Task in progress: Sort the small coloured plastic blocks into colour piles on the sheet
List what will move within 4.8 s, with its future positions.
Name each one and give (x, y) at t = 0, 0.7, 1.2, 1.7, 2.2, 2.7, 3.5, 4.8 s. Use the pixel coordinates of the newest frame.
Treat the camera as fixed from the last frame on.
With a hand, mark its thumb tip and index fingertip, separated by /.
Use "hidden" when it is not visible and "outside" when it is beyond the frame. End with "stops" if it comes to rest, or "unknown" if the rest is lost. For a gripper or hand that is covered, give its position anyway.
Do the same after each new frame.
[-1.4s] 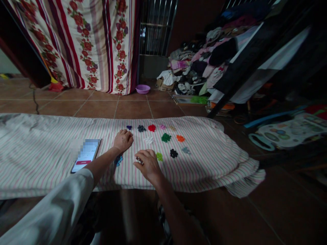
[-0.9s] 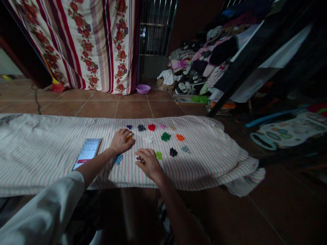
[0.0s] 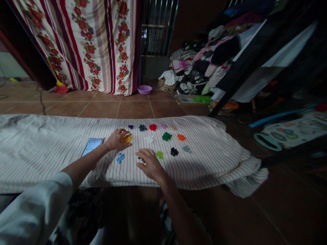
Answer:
left hand: (131, 145)/(130, 134) (125, 145)/(126, 135) (126, 144)/(127, 137) (131, 142)/(130, 136) (131, 140)/(130, 138) (127, 141)/(128, 139) (125, 143)/(123, 137) (133, 138)/(133, 138)

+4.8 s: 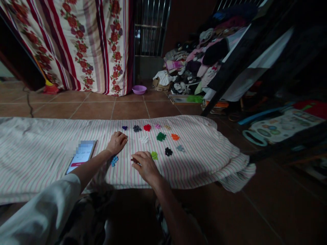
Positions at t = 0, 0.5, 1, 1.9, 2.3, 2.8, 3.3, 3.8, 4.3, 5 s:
left hand: (127, 139)/(127, 139) (127, 139)/(128, 140) (129, 139)/(129, 140) (159, 141)/(159, 138) (160, 144)/(157, 138) (160, 143)/(157, 139) (159, 142)/(156, 138) (157, 142)/(156, 138) (160, 141)/(159, 137) (167, 146)/(169, 142)
right hand: (133, 165)/(130, 158) (150, 151)/(146, 149) (176, 148)/(173, 144) (168, 138)/(161, 135) (167, 135)/(160, 132) (166, 135)/(159, 132) (167, 138)/(164, 134) (167, 137)/(159, 132) (176, 140)/(173, 134) (183, 139)/(180, 137)

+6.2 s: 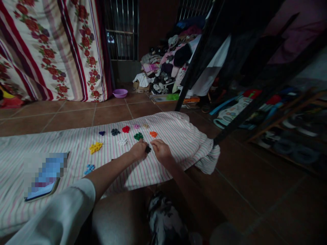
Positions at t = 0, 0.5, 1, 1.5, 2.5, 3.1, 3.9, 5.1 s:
left hand: (145, 153)/(148, 149) (145, 152)/(147, 150) (144, 152)/(147, 147) (143, 152)/(147, 143) (136, 155)/(137, 150) (131, 160)/(133, 157) (131, 161)/(133, 157) (108, 126)/(110, 127)
right hand: (155, 145)/(150, 143) (153, 150)/(147, 146) (152, 150)/(146, 144) (151, 152)/(147, 144) (148, 150)/(144, 146) (138, 158)/(131, 152) (139, 159)/(132, 152) (141, 147)/(134, 141)

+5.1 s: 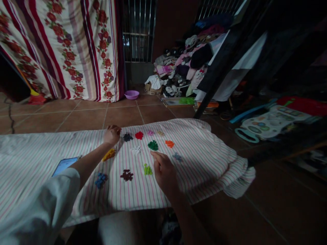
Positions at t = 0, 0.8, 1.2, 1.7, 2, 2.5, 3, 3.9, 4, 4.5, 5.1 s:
left hand: (120, 131)/(122, 132) (116, 137)/(114, 138) (114, 137)/(112, 138) (111, 136)/(111, 138) (111, 137)/(111, 139) (113, 135)/(111, 138) (131, 139)/(130, 134) (129, 137)/(129, 136) (129, 137)/(128, 136) stops
right hand: (158, 161)/(150, 154) (156, 161)/(148, 155) (154, 162)/(145, 156) (152, 164)/(143, 158) (150, 164)/(140, 159) (138, 164)/(131, 162) stops

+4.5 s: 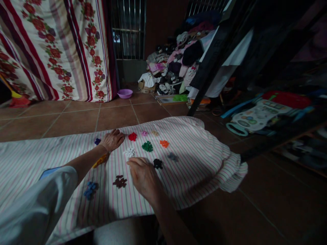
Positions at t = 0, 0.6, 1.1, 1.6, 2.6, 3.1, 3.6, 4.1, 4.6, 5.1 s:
left hand: (124, 138)/(123, 138) (124, 137)/(123, 138) (124, 137)/(123, 139) (124, 135)/(124, 136) (158, 136)/(156, 133) (160, 136)/(159, 132) (159, 132)/(158, 131) (147, 127)/(147, 128) (111, 137)/(111, 138) (109, 141)/(112, 140)
right hand: (132, 167)/(126, 165) (131, 166)/(125, 165) (132, 166)/(126, 163) (133, 165)/(127, 162) (148, 160)/(139, 155) (149, 162)/(140, 156) (148, 163)/(138, 157) (146, 162)/(138, 156) (137, 165)/(130, 160) (127, 171)/(119, 166)

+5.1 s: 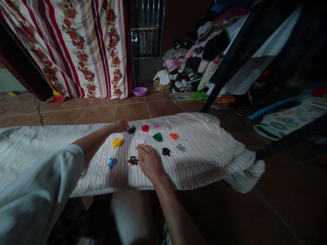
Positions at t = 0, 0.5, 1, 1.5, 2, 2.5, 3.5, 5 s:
left hand: (126, 130)/(128, 130) (133, 132)/(134, 125) (135, 134)/(137, 131) (132, 137)/(136, 128) (133, 136)/(136, 129) (146, 134)/(145, 129) (151, 132)/(149, 127) (156, 144)/(158, 136)
right hand: (140, 152)/(134, 148) (146, 149)/(140, 146) (146, 149)/(140, 145) (146, 149)/(140, 145) (146, 149)/(141, 145) (149, 148)/(143, 144) (149, 148)/(143, 144) (166, 145)/(163, 140)

